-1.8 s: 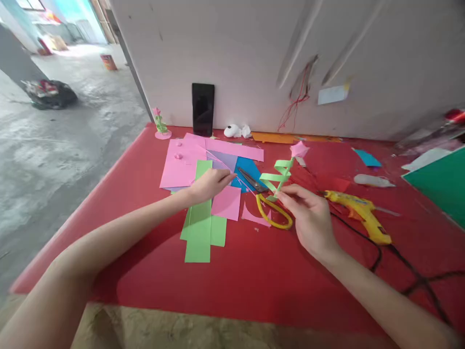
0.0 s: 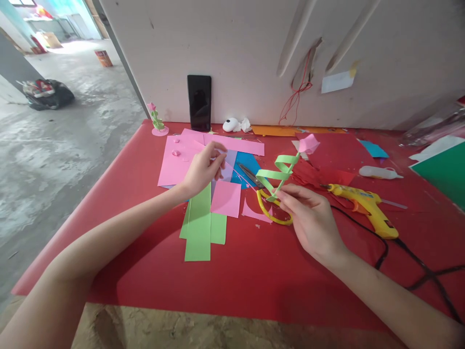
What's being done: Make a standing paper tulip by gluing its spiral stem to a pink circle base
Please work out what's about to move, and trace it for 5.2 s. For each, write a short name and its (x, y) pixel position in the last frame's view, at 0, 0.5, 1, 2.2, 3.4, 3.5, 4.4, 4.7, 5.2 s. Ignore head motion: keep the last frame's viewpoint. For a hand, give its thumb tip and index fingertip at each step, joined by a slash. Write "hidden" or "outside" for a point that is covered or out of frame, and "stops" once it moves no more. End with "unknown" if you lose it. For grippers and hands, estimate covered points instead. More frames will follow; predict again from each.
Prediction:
pink paper tulip with green spiral stem: (288, 169) (300, 177) (293, 176) (313, 190) (304, 185) (304, 185) (301, 182) (298, 180) (283, 180)
left hand: (224, 156)/(226, 159) (270, 201)/(273, 200) (264, 197)/(262, 195) (274, 213)/(273, 199) (274, 201)/(261, 198) (274, 200)/(261, 198) (270, 196)/(255, 193) (270, 195)/(257, 194) (273, 196)/(259, 195)
right hand: (274, 192)/(271, 192) (270, 201)/(269, 201) (270, 200)/(266, 200) (291, 193)/(293, 199) (293, 188)/(289, 192) (295, 188)/(289, 191) (282, 204)/(287, 186) (284, 200)/(285, 176) (283, 203)/(285, 181)

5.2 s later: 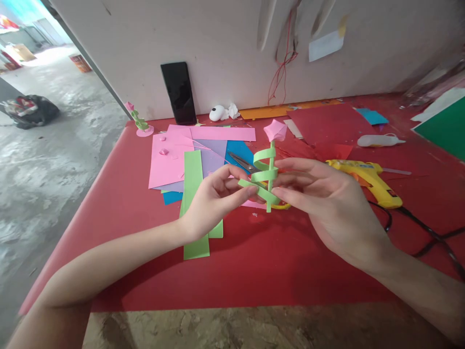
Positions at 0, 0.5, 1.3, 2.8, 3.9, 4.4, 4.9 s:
pink paper tulip with green spiral stem: (270, 165) (291, 161) (297, 161) (301, 166) (281, 148) (295, 170) (301, 169)
left hand: (261, 183)/(247, 185) (257, 181)/(245, 180) (250, 177)/(245, 172) (269, 199)/(258, 196) (255, 181)/(243, 192) (265, 197)/(256, 202) (267, 199)/(263, 202)
right hand: (272, 189)/(272, 166) (278, 185)/(283, 156) (272, 187)/(281, 151) (271, 191)/(291, 175) (281, 182)/(282, 182) (263, 194)/(263, 195) (269, 193)/(269, 192)

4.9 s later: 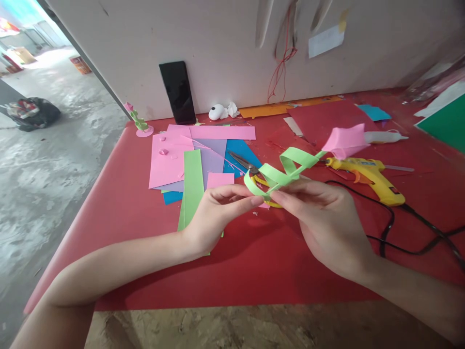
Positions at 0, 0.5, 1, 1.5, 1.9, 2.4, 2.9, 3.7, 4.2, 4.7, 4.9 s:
pink paper tulip with green spiral stem: (300, 167) (304, 168) (297, 167) (301, 160) (301, 162) (296, 157) (285, 155) (271, 157) (298, 142) (290, 151) (292, 151)
yellow hot glue gun: (372, 175) (372, 175) (372, 175) (372, 175) (372, 175) (372, 175) (393, 165) (414, 154) (413, 192) (391, 190) (391, 189)
left hand: (267, 198)/(262, 201) (264, 194)/(260, 199) (263, 195)/(254, 200) (265, 199)/(254, 201) (262, 196)/(249, 202) (257, 188)/(243, 196) (253, 186)/(238, 192) (250, 180)/(240, 186) (254, 180)/(240, 189) (258, 185)/(243, 190) (258, 183)/(244, 189)
right hand: (268, 191)/(268, 191) (268, 190)/(268, 188) (269, 189)/(269, 192) (273, 183)/(276, 184) (273, 184)/(276, 185) (283, 183)/(278, 188) unknown

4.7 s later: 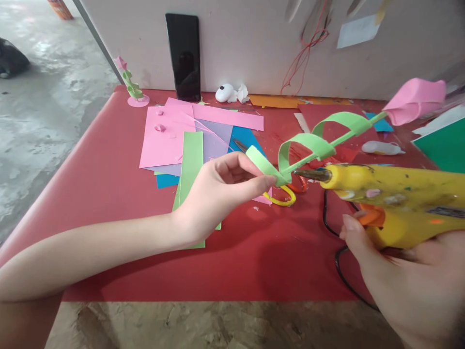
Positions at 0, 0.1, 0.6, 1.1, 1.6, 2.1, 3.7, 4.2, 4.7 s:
pink paper tulip with green spiral stem: (334, 141) (335, 141) (330, 142) (331, 144) (334, 143) (330, 145) (326, 147) (303, 131) (311, 120)
left hand: (279, 178)/(259, 181) (279, 176)/(260, 181) (279, 176)/(261, 182) (281, 177)/(261, 182) (287, 176)/(261, 181) (286, 177)/(260, 182) (273, 178)/(257, 182) (261, 161)/(247, 168) (262, 156)/(249, 167)
right hand: (336, 218)/(389, 220) (335, 217)/(385, 217) (336, 219)/(377, 208) (334, 220)/(373, 197) (334, 217)/(366, 201) (329, 221)/(370, 202) (332, 213)/(376, 195) unknown

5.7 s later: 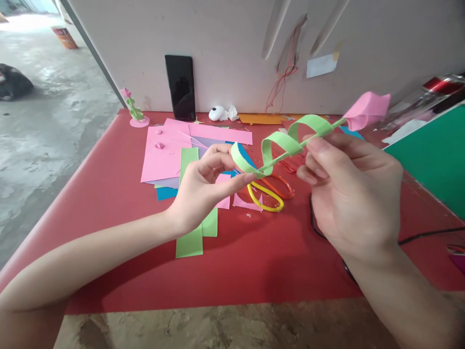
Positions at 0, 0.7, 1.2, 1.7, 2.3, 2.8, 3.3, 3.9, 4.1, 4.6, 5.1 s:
pink paper tulip with green spiral stem: (305, 139) (299, 144) (297, 144) (295, 146) (293, 147) (292, 148) (289, 150) (286, 153) (292, 148) (311, 137) (308, 138)
left hand: (256, 174)/(242, 176) (253, 169)/(241, 173) (253, 167)/(243, 173) (256, 174)/(249, 170) (258, 175)/(254, 175) (260, 175)/(256, 176) (256, 176)/(260, 173) (255, 178)/(257, 176) (251, 172)/(247, 168) (249, 168)/(241, 164) (256, 171)/(250, 178)
right hand: (305, 141)/(311, 143) (294, 149)/(299, 152) (290, 151)/(296, 151) (288, 152)/(295, 152) (289, 152)/(293, 154) (285, 154)/(289, 156) (286, 154)/(289, 158) (281, 155)/(282, 159) (291, 151)/(294, 155) (310, 141)/(313, 147) (309, 142)/(311, 143)

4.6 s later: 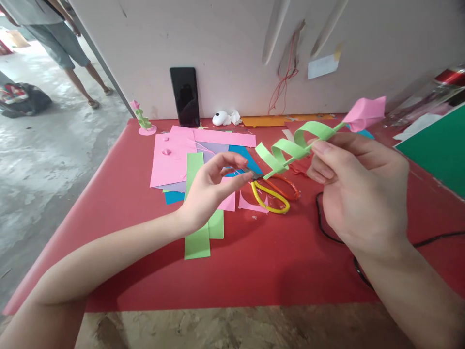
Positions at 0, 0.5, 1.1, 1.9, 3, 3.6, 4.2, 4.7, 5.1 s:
pink paper tulip with green spiral stem: (311, 141) (308, 141) (301, 143) (290, 151) (294, 161) stops
left hand: (252, 171)/(244, 168) (258, 174)/(253, 181) (247, 174)/(246, 177) (229, 156)/(234, 160) (262, 183)/(250, 189) (270, 182)/(249, 188) (266, 181)/(250, 187) (259, 182)/(256, 185) (259, 180)/(250, 188)
right hand: (310, 144)/(313, 150) (309, 144)/(311, 146) (303, 147)/(305, 147) (290, 155)/(296, 160) (288, 167)/(300, 180) (288, 167)/(299, 180) (290, 168)/(298, 180) stops

